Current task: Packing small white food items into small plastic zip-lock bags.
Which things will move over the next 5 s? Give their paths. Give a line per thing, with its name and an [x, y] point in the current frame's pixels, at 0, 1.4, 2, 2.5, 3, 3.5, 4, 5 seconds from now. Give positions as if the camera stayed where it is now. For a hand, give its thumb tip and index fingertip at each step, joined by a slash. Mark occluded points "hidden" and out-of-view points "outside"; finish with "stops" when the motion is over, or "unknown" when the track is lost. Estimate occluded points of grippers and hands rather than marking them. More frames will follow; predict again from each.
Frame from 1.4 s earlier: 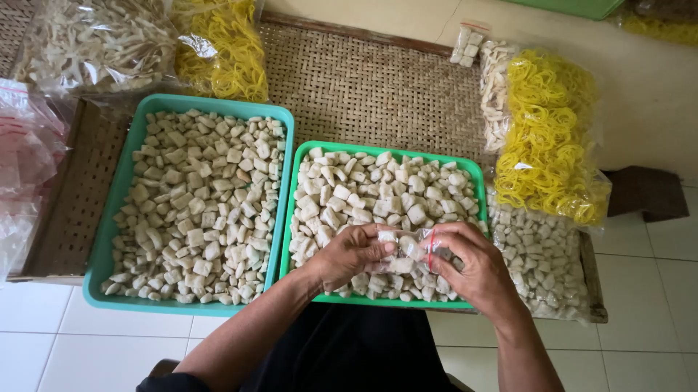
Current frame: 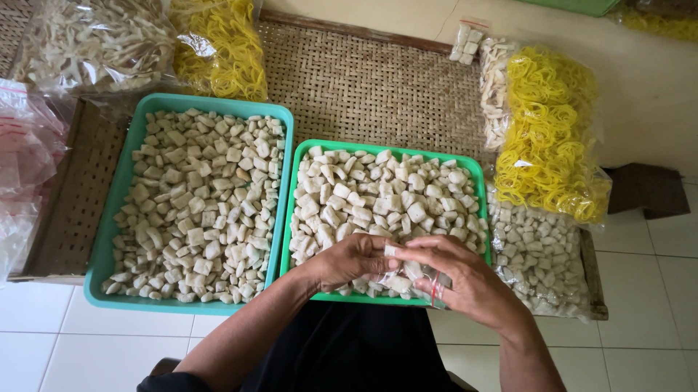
small clear zip-lock bag with red seal: [408, 277] [407, 281] [409, 273] [389, 243] [339, 162] [352, 202] [368, 228] [367, 224]
white square food piece: hidden hidden hidden hidden [419, 218] [412, 226] [413, 226] [391, 227]
left hand: [397, 267]/[405, 262] [392, 270]/[405, 267] [395, 281]/[404, 266] [384, 250]/[387, 232] [336, 176]/[331, 155] [346, 221]/[339, 195] [360, 248]/[360, 212] [364, 243]/[362, 213]
right hand: [425, 281]/[396, 250] [422, 286]/[397, 275] [409, 287]/[408, 259] [435, 254]/[429, 235] [422, 243]/[408, 226] [421, 229]/[417, 211] [425, 237]/[429, 217] [396, 250]/[399, 216]

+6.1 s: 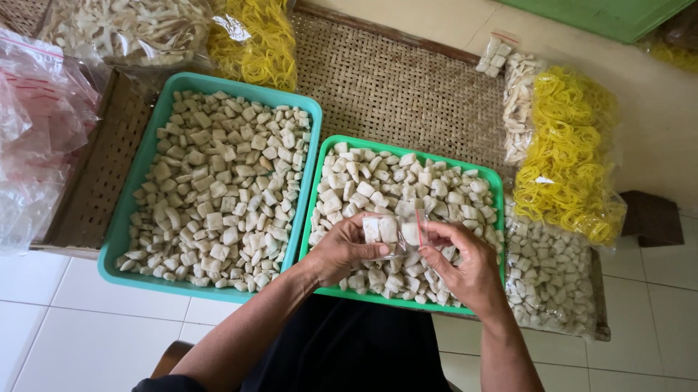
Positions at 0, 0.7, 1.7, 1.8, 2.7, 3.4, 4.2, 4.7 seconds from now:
small clear zip-lock bag with red seal: [395, 231] [396, 233] [397, 250] [397, 248] [303, 159] [355, 186] [352, 182] [361, 194]
left hand: [393, 252]/[392, 222] [392, 261]/[395, 226] [398, 259]/[401, 248] [394, 259]/[394, 254] [301, 158]/[308, 154] [353, 190]/[356, 184] [354, 184]/[356, 185] [366, 193]/[366, 196]
right hand: [422, 249]/[425, 228] [431, 248]/[425, 233] [412, 255]/[410, 245] [410, 254]/[407, 243] [338, 186]/[340, 171] [395, 206]/[384, 190] [393, 223]/[390, 209] [395, 223]/[387, 211]

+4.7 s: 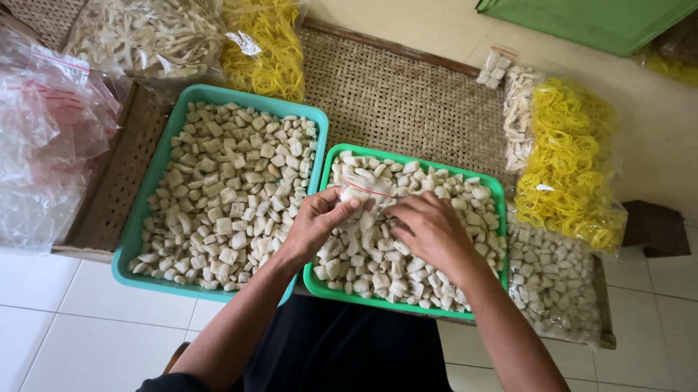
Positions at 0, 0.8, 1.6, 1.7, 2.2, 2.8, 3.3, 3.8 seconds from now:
small clear zip-lock bag with red seal: [363, 199] [378, 211] [377, 213] [377, 213] [389, 231] [389, 244] [391, 243] [450, 182]
left hand: [368, 199]/[368, 202] [379, 219]/[378, 217] [383, 219]/[382, 218] [381, 218]/[382, 217] [396, 237]/[399, 229] [394, 226]/[396, 227] [386, 213]/[400, 228] [372, 219]/[387, 218]
right hand: [396, 229]/[389, 217] [406, 202]/[409, 189] [396, 221]/[392, 212] [399, 222]/[393, 212] [402, 222]/[400, 216] [391, 229]/[392, 218] [402, 224]/[401, 225] [482, 171]/[478, 168]

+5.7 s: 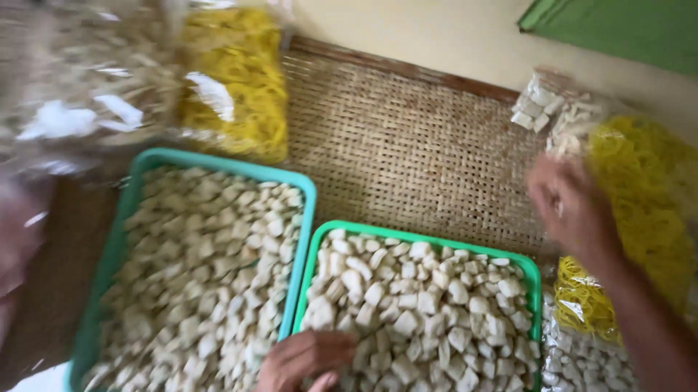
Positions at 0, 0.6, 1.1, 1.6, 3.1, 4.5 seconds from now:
left hand: [331, 369]/[354, 353] [209, 311]/[211, 328] outside outside outside/[351, 385] outside
right hand: [536, 184]/[539, 181] outside/[573, 374] [583, 386]/[571, 361] [580, 384]/[568, 365] outside outside

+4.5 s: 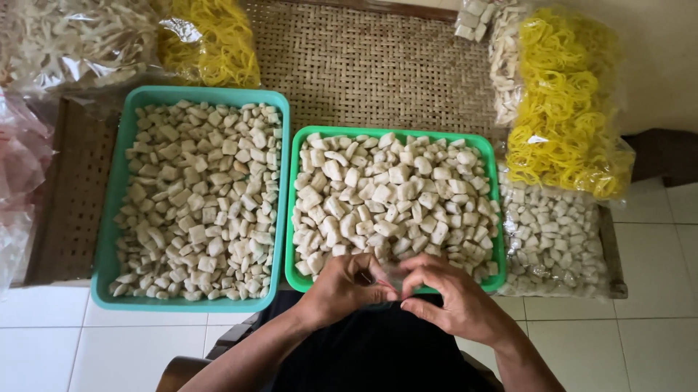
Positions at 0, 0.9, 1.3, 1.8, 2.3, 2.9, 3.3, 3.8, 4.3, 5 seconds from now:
small clear zip-lock bag with red seal: [390, 279] [397, 318] [369, 278] [326, 217] [323, 212] [340, 219] [362, 242] [366, 260] [388, 244] [388, 279]
white square food piece: hidden hidden hidden hidden hidden [406, 237] [375, 241] [386, 250] [395, 258] [370, 289]
left hand: [397, 300]/[389, 288] [400, 309]/[396, 292] [397, 339]/[395, 331] [323, 239]/[324, 231] [309, 227]/[313, 228] [319, 234]/[337, 235] [348, 256]/[350, 264] [358, 260]/[352, 268] [367, 266]/[364, 219] [366, 273]/[386, 274]
right hand: [403, 305]/[409, 299] [407, 306]/[403, 306] [406, 314]/[404, 311] [445, 277]/[443, 212] [407, 251]/[395, 233] [404, 252]/[401, 234] [381, 250]/[372, 231] [370, 275]/[364, 258] [409, 254]/[404, 246] [400, 298]/[387, 295]

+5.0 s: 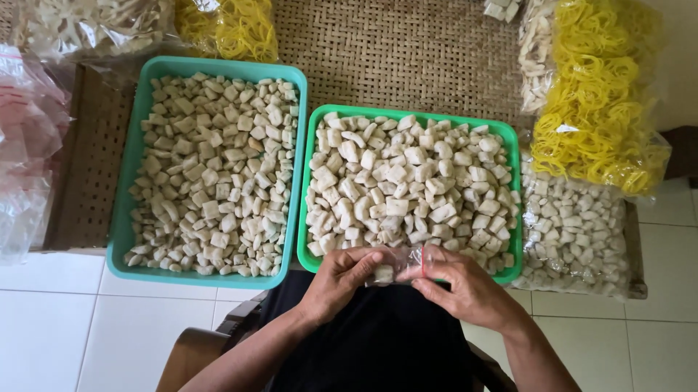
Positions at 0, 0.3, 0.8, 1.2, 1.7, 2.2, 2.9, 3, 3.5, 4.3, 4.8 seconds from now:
small clear zip-lock bag with red seal: [401, 265] [402, 265] [400, 267] [399, 269] [375, 229] [379, 231] [403, 225] [416, 212] [437, 202] [449, 210] [444, 212]
white square food piece: hidden hidden hidden hidden hidden [422, 214] [421, 223] [431, 216] [448, 205] [441, 216] [438, 213]
left hand: [380, 257]/[399, 259] [379, 256]/[401, 254] [387, 273]/[398, 240] [390, 283]/[401, 239] [368, 249]/[362, 198] [368, 252]/[364, 205] [398, 249]/[399, 209] [410, 231]/[409, 198] [440, 219]/[438, 190] [448, 228]/[445, 198] [448, 231]/[445, 198]
right hand: [412, 285]/[399, 280] [413, 283]/[397, 267] [406, 294]/[391, 274] [404, 298]/[385, 271] [404, 212]/[394, 197] [426, 227]/[423, 212] [436, 231]/[438, 218] [451, 215]/[447, 204] [467, 217]/[467, 204] [459, 234]/[452, 220] [458, 239]/[450, 236]

